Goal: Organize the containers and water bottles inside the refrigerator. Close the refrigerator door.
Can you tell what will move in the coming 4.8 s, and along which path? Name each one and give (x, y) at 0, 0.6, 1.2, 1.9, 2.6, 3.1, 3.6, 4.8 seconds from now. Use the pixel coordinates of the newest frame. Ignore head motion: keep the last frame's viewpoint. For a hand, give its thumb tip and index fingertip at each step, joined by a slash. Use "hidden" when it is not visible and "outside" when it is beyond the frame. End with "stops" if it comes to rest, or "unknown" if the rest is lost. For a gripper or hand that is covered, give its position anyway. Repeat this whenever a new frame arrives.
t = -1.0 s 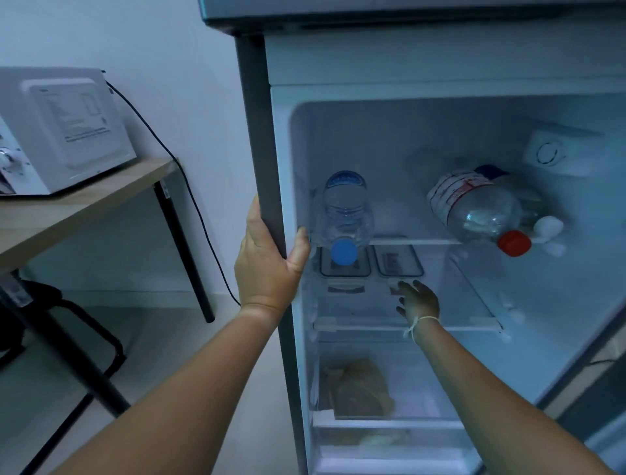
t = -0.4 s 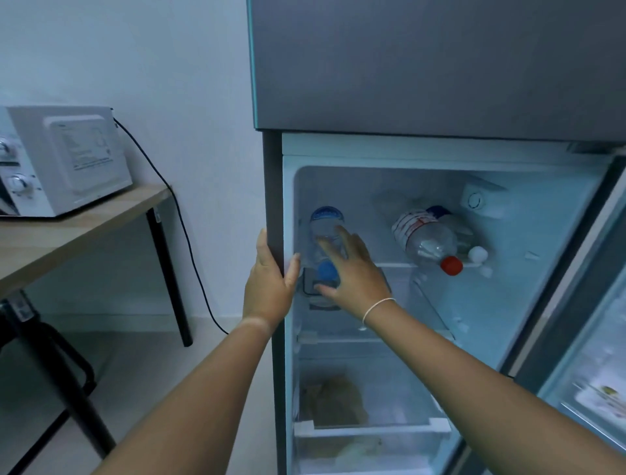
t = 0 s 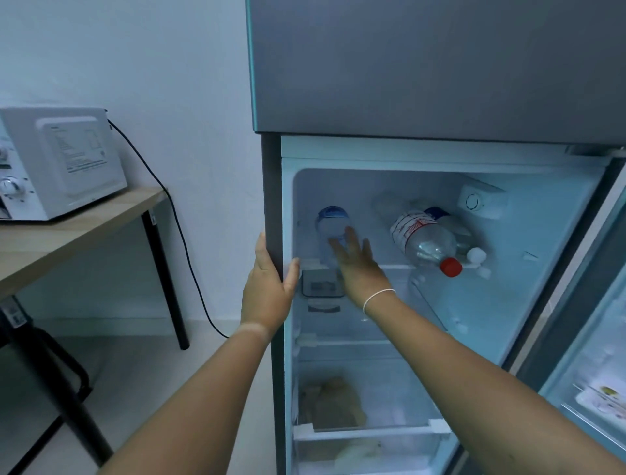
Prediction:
clear water bottle with blue cap: (335, 235) (373, 233) (368, 236) (368, 236) (368, 236) (368, 236) (368, 236) hidden
gray lower refrigerator door: (592, 362) (592, 362) (592, 362) (592, 362) outside outside outside outside
left hand: (296, 258)/(267, 226) (297, 260)/(266, 228) (294, 273)/(273, 258) (523, 355)/(456, 290) unknown
right hand: (354, 272)/(329, 237) (399, 272)/(385, 231) (424, 294)/(416, 253) outside unknown

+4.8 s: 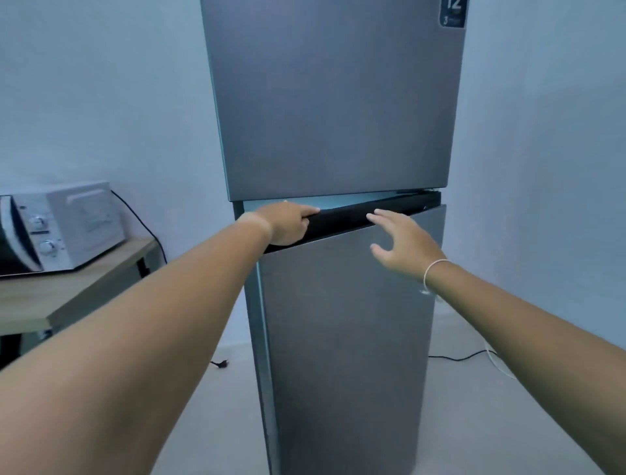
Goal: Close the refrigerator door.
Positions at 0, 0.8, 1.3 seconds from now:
gray lower refrigerator door: (350, 348) (341, 304) (346, 306)
left hand: (304, 217)/(320, 208) (291, 244)/(288, 207) (292, 235)/(286, 210)
right hand: (372, 242)/(368, 211) (331, 242)/(338, 211) (336, 237)/(337, 207)

